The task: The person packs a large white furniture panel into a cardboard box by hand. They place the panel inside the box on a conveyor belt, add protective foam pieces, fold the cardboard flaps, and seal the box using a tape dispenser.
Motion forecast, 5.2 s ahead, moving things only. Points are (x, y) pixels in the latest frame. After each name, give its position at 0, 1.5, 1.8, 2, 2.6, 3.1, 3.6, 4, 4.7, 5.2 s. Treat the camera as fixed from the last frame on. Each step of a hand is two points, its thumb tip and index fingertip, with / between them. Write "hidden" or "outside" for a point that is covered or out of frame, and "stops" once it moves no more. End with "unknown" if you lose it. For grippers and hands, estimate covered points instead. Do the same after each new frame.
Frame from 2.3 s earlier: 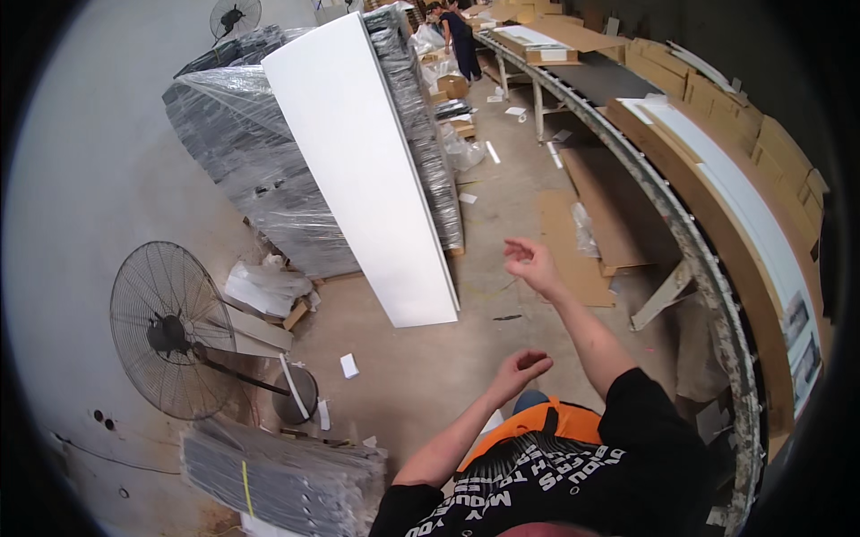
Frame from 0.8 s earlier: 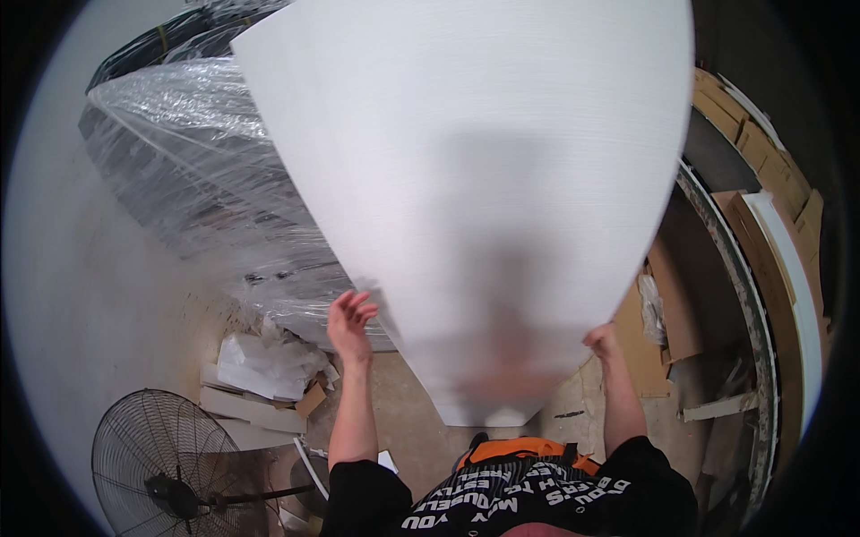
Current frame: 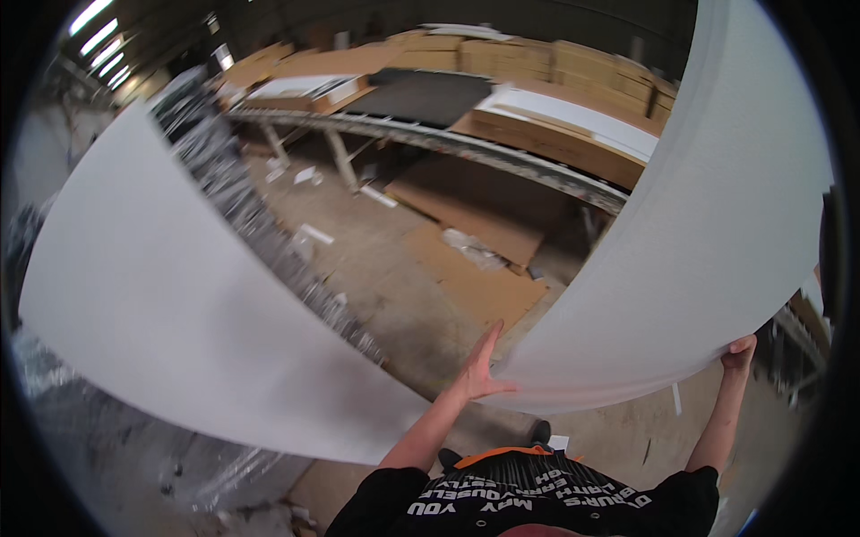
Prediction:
large white foam panel: (712, 242) hidden hidden hidden hidden (801, 287) (798, 294) (797, 292) (804, 275) (804, 275)
large white foam panel: (699, 242) hidden hidden hidden (758, 130) (777, 215) (798, 239) (794, 233) (807, 277) (745, 199)
left hand: (518, 388)/(503, 332) (816, 318)/(816, 312) (819, 224)/(815, 221) (803, 187)/(797, 181) (772, 176)/(764, 168) (813, 274)/(807, 271) (824, 272)/(819, 273) (819, 265)/(814, 263) (806, 325)/(798, 320) (768, 248)/(753, 251)

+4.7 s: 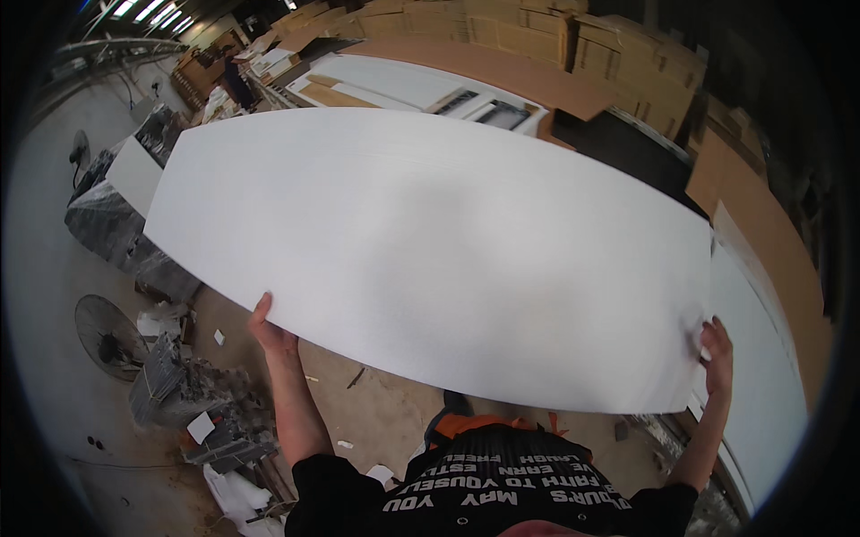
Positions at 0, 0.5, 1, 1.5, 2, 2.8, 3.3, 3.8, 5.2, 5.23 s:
large white foam panel: (755, 362) (755, 362) (755, 362) (755, 362) (755, 362) (755, 362) (755, 362) (755, 362) (766, 464) (767, 463)
large white foam panel: (430, 255) (443, 106) (422, 98) (431, 102) (423, 114) (573, 157) stops
left hand: (268, 292)/(277, 272) (346, 163)/(330, 165) (349, 413)/(344, 408) (323, 338)/(320, 343) (331, 378)/(331, 369) (411, 304)/(408, 300) (541, 480)/(560, 479) outside unknown
right hand: (712, 335)/(723, 318) (580, 196)/(604, 194) (496, 142)/(530, 146) (524, 149)/(546, 151) (517, 159)/(531, 167) (480, 480)/(483, 479) (387, 501)/(384, 499) outside unknown

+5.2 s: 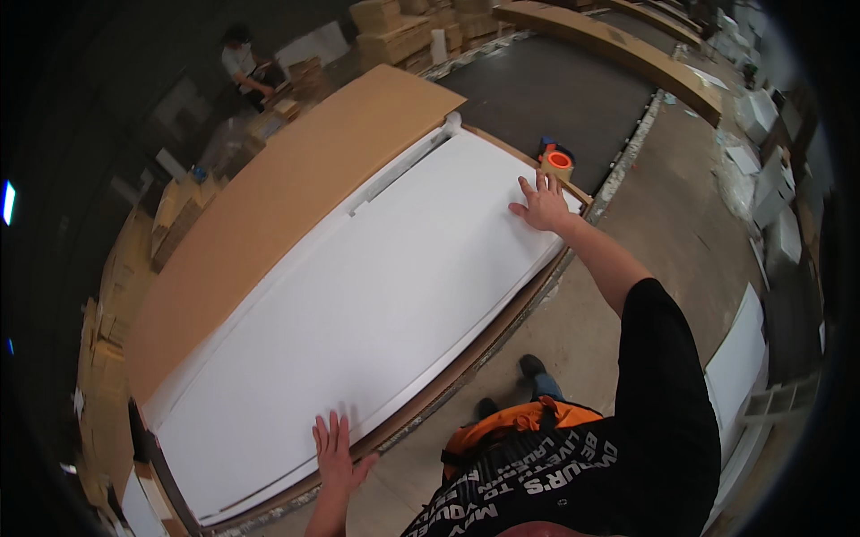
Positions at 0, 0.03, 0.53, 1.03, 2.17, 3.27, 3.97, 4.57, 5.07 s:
large white foam panel: (376, 315) (378, 312) (386, 304) (378, 309) (302, 391) (310, 363) (419, 265) stops
long printed cardboard box: (349, 295) (349, 295) (349, 295) (349, 295) (349, 295) (315, 345) (386, 270) (405, 253) (385, 264)
left hand: (372, 453)/(339, 420) (378, 443)/(346, 411) (387, 428)/(352, 406) (407, 448)/(368, 410) (280, 478)/(243, 466) (232, 473)/(217, 466) (385, 424)/(351, 387) (463, 401)/(418, 364) (518, 333)/(481, 297)
right hand: (515, 209)/(525, 181) (512, 206)/(523, 180) (503, 210)/(507, 187) (533, 281)/(509, 239) (423, 399)/(370, 376) (427, 396)/(382, 369) (545, 292)/(517, 235) (573, 253)/(543, 213) (482, 84)/(489, 73)

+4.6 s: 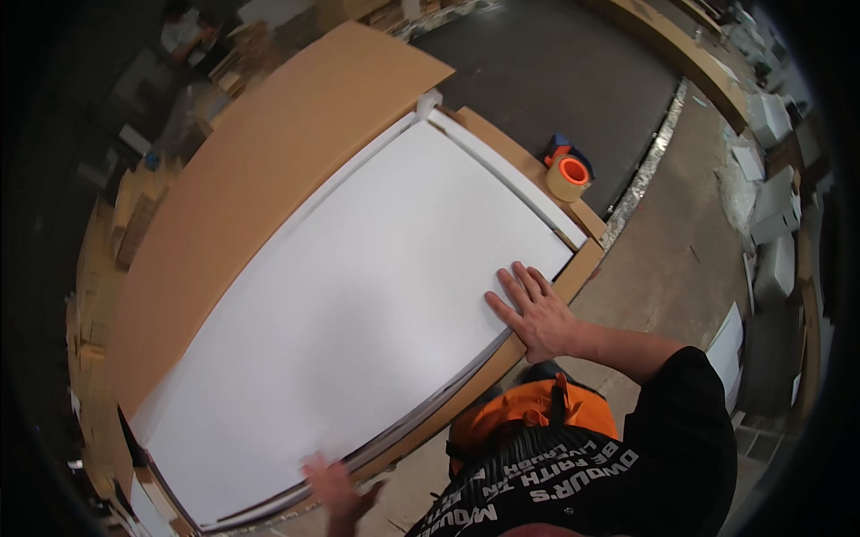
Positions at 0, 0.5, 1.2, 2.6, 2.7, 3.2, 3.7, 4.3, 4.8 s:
long printed cardboard box: (336, 289) (310, 258) (325, 304) (420, 290) (423, 279) (446, 254) (448, 231) (477, 213) (466, 236)
orange and blue tape dispenser: (568, 170) (568, 170) (568, 170) (568, 170) (568, 170) (568, 170) (568, 170) (568, 170) (626, 148)
left hand: (383, 481)/(335, 456) (441, 429)/(400, 393) (438, 419)/(400, 385) (431, 403)/(398, 351) (430, 402)/(398, 349) (429, 405)/(404, 356) (319, 154)/(297, 166) (541, 311)/(532, 244) (540, 308)/(538, 240)
right hand: (521, 347)/(489, 294) (436, 64)/(448, 47) (495, 122)/(494, 113) (548, 287)/(546, 264) (551, 287)/(548, 264) (539, 262)/(542, 251) (558, 259)/(553, 255) (588, 228)/(592, 233) (631, 154)/(623, 136)

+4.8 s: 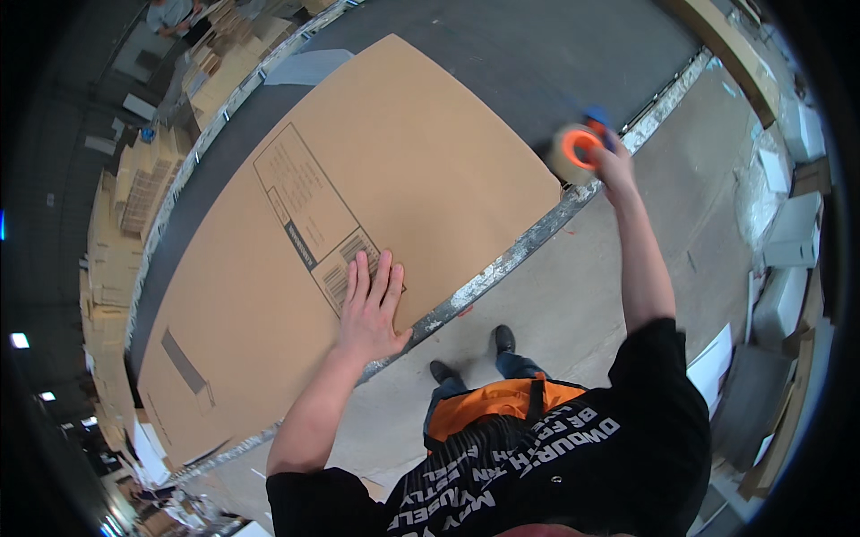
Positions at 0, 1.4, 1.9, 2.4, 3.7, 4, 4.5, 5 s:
long printed cardboard box: (322, 255) (301, 284) (269, 315) (270, 325) (215, 375) (205, 385) (205, 387) (198, 389)
orange and blue tape dispenser: (580, 146) (539, 332) (372, 327) (443, 380) (370, 216) stops
left hand: (404, 331)/(397, 266) (412, 315)/(373, 254) (346, 363)/(330, 328) (356, 358)/(341, 318) (243, 423)/(224, 433) (244, 410)/(226, 414) (254, 419)/(238, 410) (234, 440)/(218, 434)
right hand: (587, 155)/(582, 129) (538, 343)/(539, 311) (391, 336)/(372, 295) (439, 372)/(436, 352) (369, 338)/(395, 311) (307, 401)/(286, 389) (281, 423)/(254, 415) (265, 414)/(251, 408)

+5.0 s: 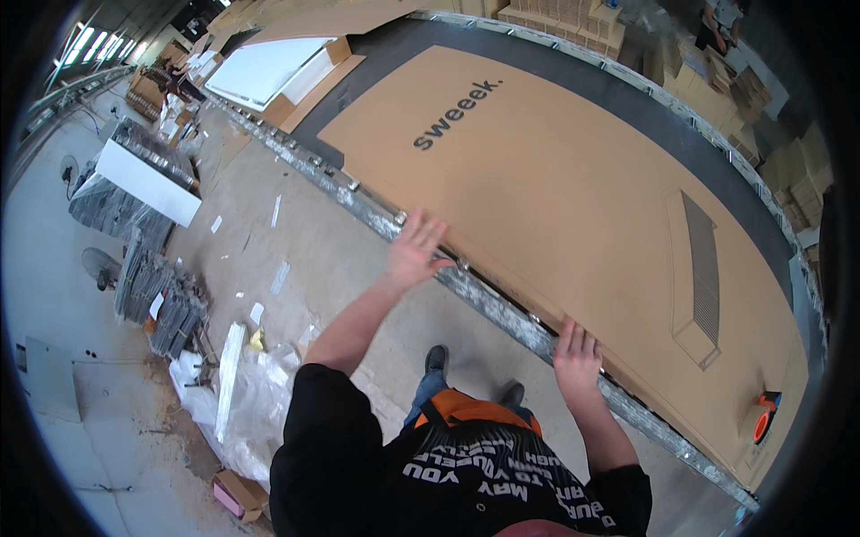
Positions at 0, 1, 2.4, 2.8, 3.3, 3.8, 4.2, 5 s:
long printed cardboard box: (578, 222) (629, 244) (726, 366) (723, 350) (720, 355) (732, 368) (724, 367) (717, 344)
orange and blue tape dispenser: (762, 419) (762, 419) (762, 419) (762, 419) (750, 431) (705, 441) (689, 443) (779, 345)
left hand: (458, 265)/(460, 236) (512, 300)/(552, 260) (636, 390)/(691, 368) (642, 395)/(691, 369) (647, 403)/(694, 375) (650, 397)/(701, 371) (655, 403)/(703, 378) (667, 416)/(707, 392)
right hand: (571, 340)/(576, 319) (546, 315)/(569, 291) (735, 477)/(726, 488) (739, 451)/(755, 466) (751, 432)/(757, 424) (704, 440)/(709, 429) (666, 456)/(671, 452) (765, 356)/(783, 342)

